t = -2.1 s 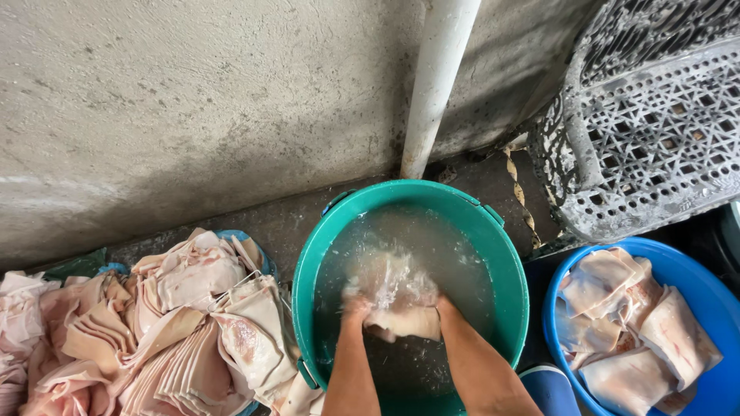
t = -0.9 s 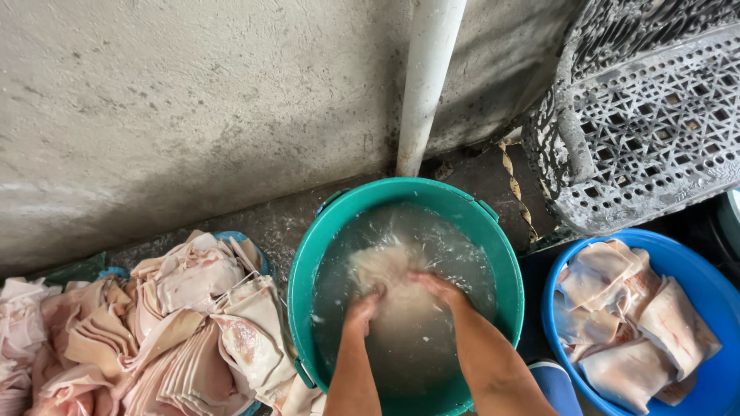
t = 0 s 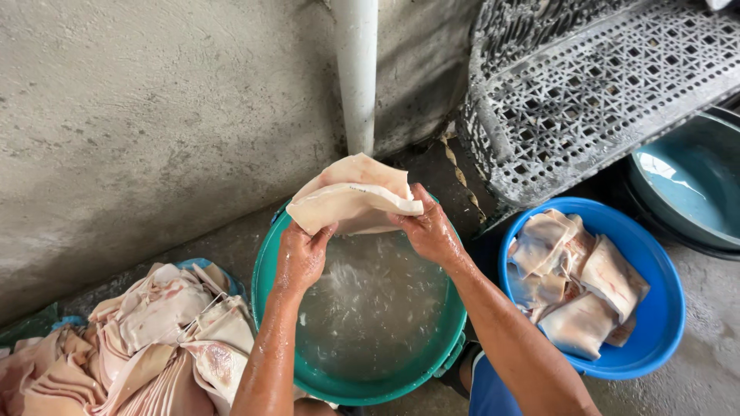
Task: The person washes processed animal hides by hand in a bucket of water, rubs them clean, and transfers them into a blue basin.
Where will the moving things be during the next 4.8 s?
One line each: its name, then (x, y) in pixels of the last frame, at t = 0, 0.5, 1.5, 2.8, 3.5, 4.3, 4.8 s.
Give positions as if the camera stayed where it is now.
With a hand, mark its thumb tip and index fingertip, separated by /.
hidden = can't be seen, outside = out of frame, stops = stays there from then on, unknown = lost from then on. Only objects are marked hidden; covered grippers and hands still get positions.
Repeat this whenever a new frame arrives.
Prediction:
pale pink hide sheets: (356, 198) (365, 217) (353, 235) (370, 234) (487, 240) (591, 248) (579, 237)
left hand: (334, 220)/(331, 206) (338, 241)/(332, 227) (324, 258)/(318, 242) (342, 256)/(337, 240) (469, 239)/(468, 217) (586, 236)/(586, 227) (578, 220)/(576, 211)
right hand: (390, 212)/(399, 205) (394, 229)/(394, 214) (381, 246)/(389, 237) (396, 249)/(403, 241) (506, 268)/(518, 239) (606, 267)/(612, 261) (599, 242)/(606, 240)

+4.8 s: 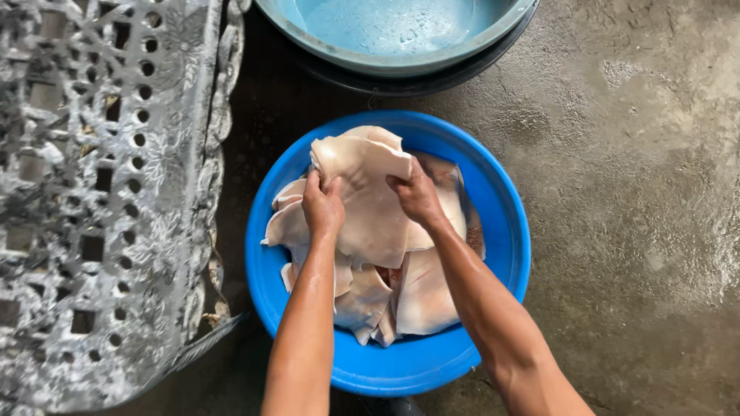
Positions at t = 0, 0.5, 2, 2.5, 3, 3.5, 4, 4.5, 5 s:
pale pink hide sheets: (364, 194) (363, 193) (347, 309) stops
left hand: (340, 181)/(326, 169) (381, 224)/(359, 196) outside outside outside outside outside outside outside
right hand: (387, 179)/(393, 163) (378, 205)/(387, 179) outside outside outside outside outside outside outside

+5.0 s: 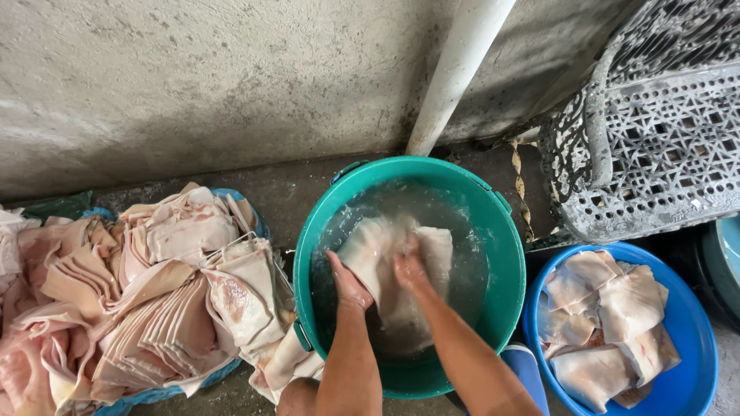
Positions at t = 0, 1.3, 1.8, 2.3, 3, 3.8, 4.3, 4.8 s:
bunch of pale pink hide pieces: (387, 266) (378, 239) (377, 287) (370, 267) (379, 266) (374, 250) (380, 265) (386, 264)
left hand: (327, 250)/(363, 238) (353, 248)/(377, 241) (359, 260)/(378, 258) (360, 259)/(376, 257) (365, 254)/(379, 250) (362, 269)/(347, 259) (374, 278)/(362, 273) (367, 267)/(375, 266)
right hand: (400, 249)/(409, 235) (364, 273)/(370, 244) (360, 286)/(353, 261) (357, 297)/(348, 270) (400, 243)/(403, 246) (427, 270)/(435, 279) (428, 281)/(438, 285) (445, 237)/(450, 220)

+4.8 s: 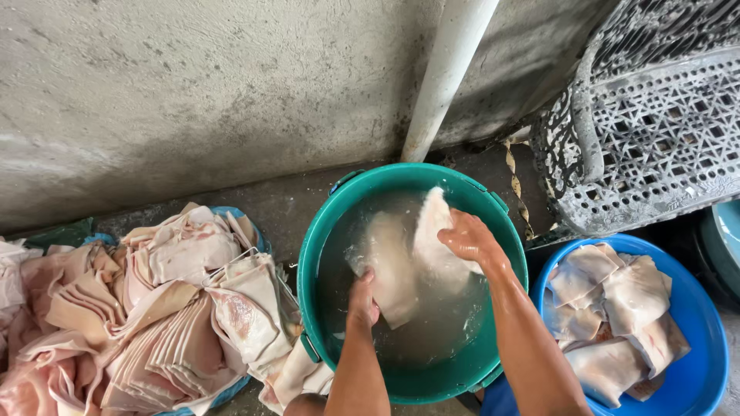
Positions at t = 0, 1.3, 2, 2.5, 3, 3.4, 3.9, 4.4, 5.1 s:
bunch of pale pink hide pieces: (388, 266) (360, 264) (377, 269) (406, 287) (412, 251) (385, 273) (386, 270) (375, 269) (376, 261)
left hand: (370, 270)/(378, 268) (339, 267)/(359, 258) (373, 274)/(369, 271) (398, 290)/(396, 290) (384, 270)/(395, 272) (378, 273)/(393, 274) (376, 270)/(391, 272) (372, 274)/(381, 278) (378, 269)/(385, 272)
right hand: (444, 235)/(448, 218) (371, 291)/(363, 267) (401, 225)/(408, 213) (431, 242)/(437, 244) (453, 222)/(442, 209) (428, 255)/(434, 243) (390, 252)/(395, 234) (385, 256)/(400, 221) (383, 270)/(389, 242)

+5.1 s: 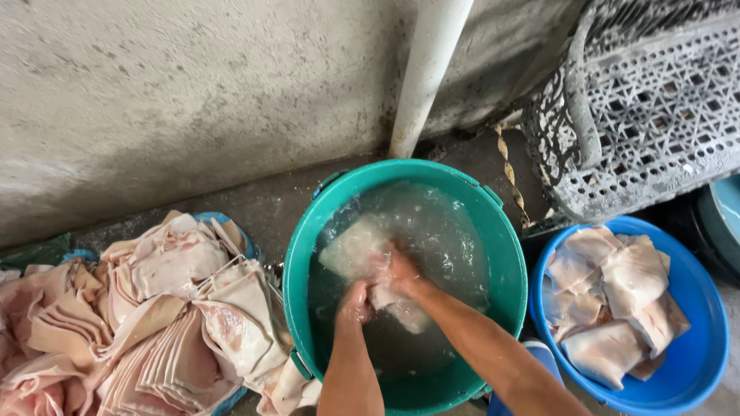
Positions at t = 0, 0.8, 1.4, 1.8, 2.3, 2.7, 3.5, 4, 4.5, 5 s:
bunch of pale pink hide pieces: (368, 263) (354, 256) (377, 271) (377, 279) (393, 224) (378, 252) (382, 237) (387, 236) (367, 275) (379, 282)
left hand: (370, 272)/(378, 274) (348, 270)/(365, 268) (380, 269)/(382, 271) (367, 278)/(368, 278) (379, 258)/(369, 234) (369, 269)/(361, 248) (369, 258)/(359, 239) (366, 251)/(362, 226) (365, 270)/(365, 272) (357, 262)/(367, 257)
right hand: (375, 273)/(380, 244) (364, 288)/(355, 251) (409, 267)/(419, 251) (393, 282)/(388, 280) (421, 265)/(420, 239) (401, 271)/(395, 243) (401, 252)/(397, 228) (414, 231)/(410, 218) (372, 267)/(375, 240) (396, 251)/(382, 257)

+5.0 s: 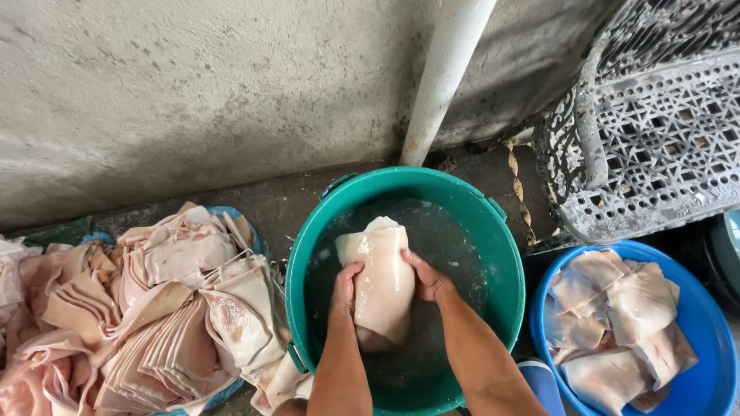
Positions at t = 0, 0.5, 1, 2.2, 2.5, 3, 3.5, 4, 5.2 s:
bunch of pale pink hide pieces: (379, 277) (387, 230) (417, 214) (408, 234) (413, 236) (431, 237) (457, 239) (467, 245) (625, 299)
left hand: (360, 256)/(370, 253) (373, 239)/(366, 223) (391, 236)/(380, 205) (378, 254)/(370, 230) (379, 255)/(372, 229) (402, 254)/(393, 228) (427, 255)/(420, 227) (442, 259)/(436, 229) (598, 297)/(612, 265)
right hand: (398, 249)/(384, 254) (407, 249)/(412, 226) (440, 242)/(441, 206) (433, 256)/(436, 218) (437, 257)/(439, 218) (456, 258)/(461, 221) (481, 264)/(487, 223) (491, 270)/(497, 234) (638, 333)/(666, 314)

